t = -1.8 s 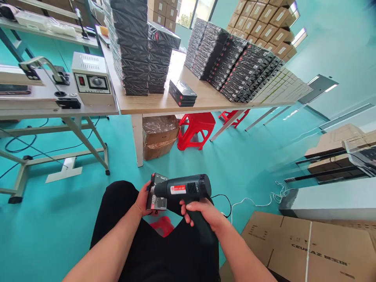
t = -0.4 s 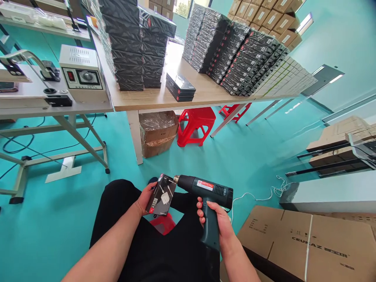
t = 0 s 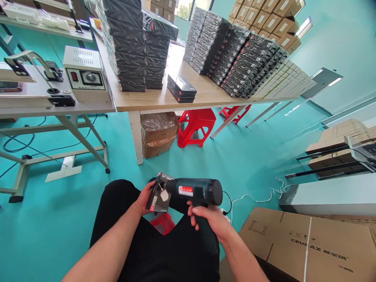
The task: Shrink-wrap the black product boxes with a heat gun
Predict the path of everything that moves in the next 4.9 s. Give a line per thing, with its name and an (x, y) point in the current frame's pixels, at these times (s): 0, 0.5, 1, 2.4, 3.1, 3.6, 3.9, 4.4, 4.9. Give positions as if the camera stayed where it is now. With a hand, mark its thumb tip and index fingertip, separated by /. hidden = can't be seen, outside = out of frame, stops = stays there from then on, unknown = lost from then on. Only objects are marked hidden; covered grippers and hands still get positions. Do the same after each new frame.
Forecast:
black heat gun: (197, 193) (205, 199) (197, 204) (198, 215) (217, 198) (210, 193) (199, 191) (188, 203) (193, 209)
right hand: (195, 209)/(189, 205) (200, 216)/(194, 212) (197, 219)/(191, 213) (199, 231)/(192, 226) (216, 207)/(207, 203) (210, 203)/(202, 200) (198, 210)/(191, 206) (192, 228)/(189, 228) (195, 226)/(190, 226)

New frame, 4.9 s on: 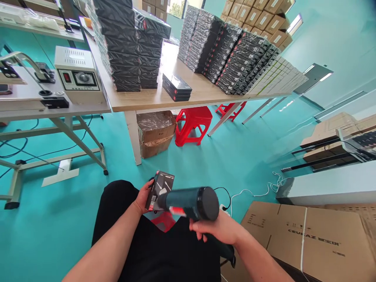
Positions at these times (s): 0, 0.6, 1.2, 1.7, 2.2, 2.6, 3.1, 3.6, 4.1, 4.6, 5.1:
black heat gun: (192, 204) (200, 173) (204, 198) (196, 199) (191, 197) (196, 191) (191, 190) (201, 193) (209, 193) (206, 205) (200, 208)
black product box in shrink film: (160, 190) (161, 191) (159, 188) (152, 184) (149, 184) (150, 183) (149, 182) (154, 182) (149, 182) (151, 184) (153, 186)
left hand: (157, 181)/(165, 186) (156, 181)/(165, 186) (153, 178)/(163, 181) (144, 176)/(155, 177) (147, 177)/(153, 180) (145, 177)/(153, 180) (145, 177)/(153, 179) (144, 177)/(153, 179) (146, 185)/(149, 178) (147, 187)/(149, 182) (149, 185)/(152, 181)
right hand: (194, 219)/(190, 220) (196, 190)/(192, 187) (204, 217)/(198, 214) (193, 215)/(188, 213) (189, 213)/(182, 208) (190, 207)/(185, 203) (189, 204)/(185, 200) (197, 204)/(191, 201) (206, 206)/(199, 202) (204, 222)/(197, 217) (198, 227)/(192, 219)

